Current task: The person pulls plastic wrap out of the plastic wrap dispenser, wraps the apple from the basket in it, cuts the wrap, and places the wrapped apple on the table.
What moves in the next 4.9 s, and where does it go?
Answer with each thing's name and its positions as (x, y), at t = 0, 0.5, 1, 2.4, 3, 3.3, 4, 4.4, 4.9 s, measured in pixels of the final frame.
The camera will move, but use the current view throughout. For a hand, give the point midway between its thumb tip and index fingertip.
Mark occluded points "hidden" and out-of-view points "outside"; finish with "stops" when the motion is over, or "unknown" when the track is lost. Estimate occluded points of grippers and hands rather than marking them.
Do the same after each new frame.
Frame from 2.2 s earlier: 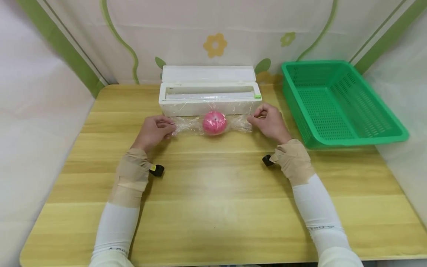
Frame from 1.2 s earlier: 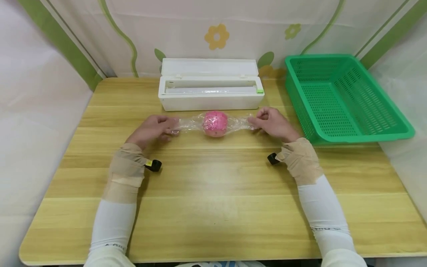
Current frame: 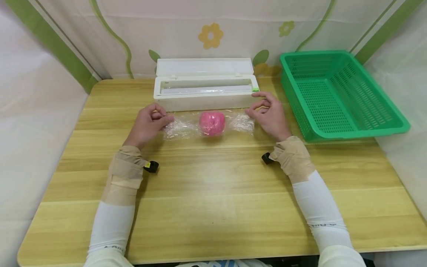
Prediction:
left hand: (167, 117) (170, 120) (177, 112) (176, 121) (176, 120) (177, 124) (180, 127) stops
right hand: (249, 103) (249, 107) (242, 112) (241, 118) (246, 117) (246, 118) (243, 120) (243, 117) (245, 120)

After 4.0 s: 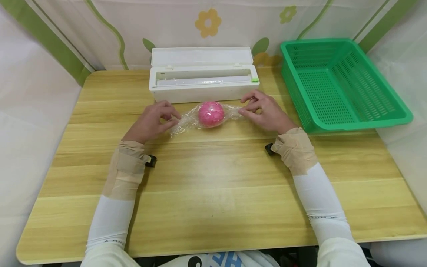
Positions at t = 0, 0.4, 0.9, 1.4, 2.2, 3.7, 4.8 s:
pink apple: (211, 114) (211, 114) (211, 114) (213, 116) (214, 117) (212, 117) (215, 124)
clear plastic wrap sheet: (209, 116) (210, 116) (211, 116) (211, 117) (213, 118) (212, 117) (215, 124)
left hand: (177, 121) (179, 118) (177, 121) (185, 120) (188, 117) (204, 116) (197, 131)
right hand: (241, 113) (241, 110) (244, 113) (233, 112) (230, 113) (219, 114) (231, 129)

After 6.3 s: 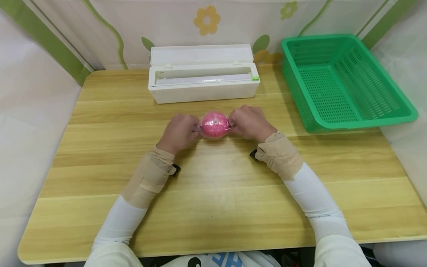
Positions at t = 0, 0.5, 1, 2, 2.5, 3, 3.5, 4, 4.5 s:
left hand: (200, 133) (199, 131) (201, 133) (197, 123) (201, 121) (197, 122) (195, 132) (195, 135) (198, 138)
right hand: (228, 132) (230, 129) (236, 128) (226, 121) (219, 120) (223, 121) (226, 132) (221, 134) (224, 137)

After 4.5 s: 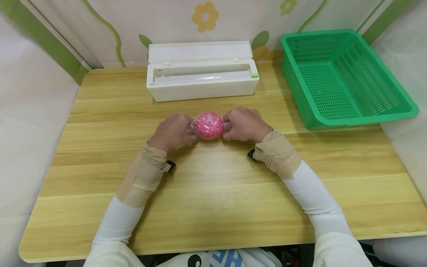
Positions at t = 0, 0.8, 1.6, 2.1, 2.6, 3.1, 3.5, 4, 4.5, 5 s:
pink apple: (209, 126) (213, 126) (212, 124) (211, 124) (211, 125) (211, 125) (211, 125) (210, 124) (211, 125) (195, 123)
left hand: (197, 136) (182, 139) (176, 136) (188, 126) (200, 125) (206, 123) (200, 123) (191, 133) (210, 125) (198, 121)
right hand: (223, 135) (238, 132) (241, 124) (231, 121) (221, 124) (217, 124) (220, 121) (225, 128) (234, 133) (228, 121)

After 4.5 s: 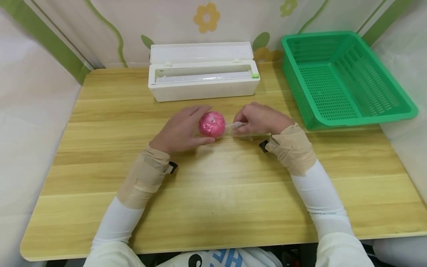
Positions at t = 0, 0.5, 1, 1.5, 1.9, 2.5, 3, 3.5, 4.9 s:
pink apple: (212, 125) (197, 123) (196, 124) (206, 132) (209, 135) (209, 133) (206, 131) (199, 126) (203, 125)
clear plastic wrap sheet: (215, 126) (205, 123) (203, 123) (208, 132) (212, 135) (212, 135) (207, 131) (204, 126) (202, 130)
left hand: (212, 125) (199, 121) (199, 125) (208, 133) (213, 136) (211, 135) (207, 132) (200, 125) (202, 129)
right hand: (235, 133) (229, 122) (226, 118) (224, 137) (225, 137) (221, 139) (223, 137) (231, 127) (217, 137)

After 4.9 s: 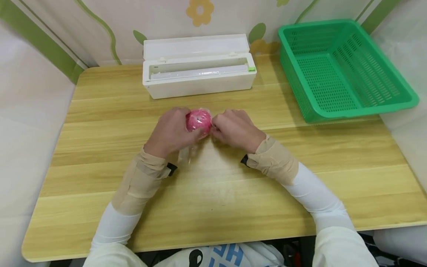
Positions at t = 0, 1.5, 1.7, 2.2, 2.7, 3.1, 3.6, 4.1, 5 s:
pink apple: (199, 122) (189, 115) (184, 115) (193, 120) (195, 127) (194, 123) (197, 123) (200, 129) (198, 141)
clear plastic wrap sheet: (198, 127) (190, 123) (184, 122) (193, 122) (195, 129) (191, 129) (192, 128) (198, 132) (198, 141)
left hand: (199, 127) (188, 119) (183, 117) (197, 122) (196, 126) (189, 121) (190, 118) (196, 126) (194, 131)
right hand: (214, 134) (192, 122) (194, 122) (202, 117) (203, 126) (202, 124) (206, 116) (207, 119) (217, 129)

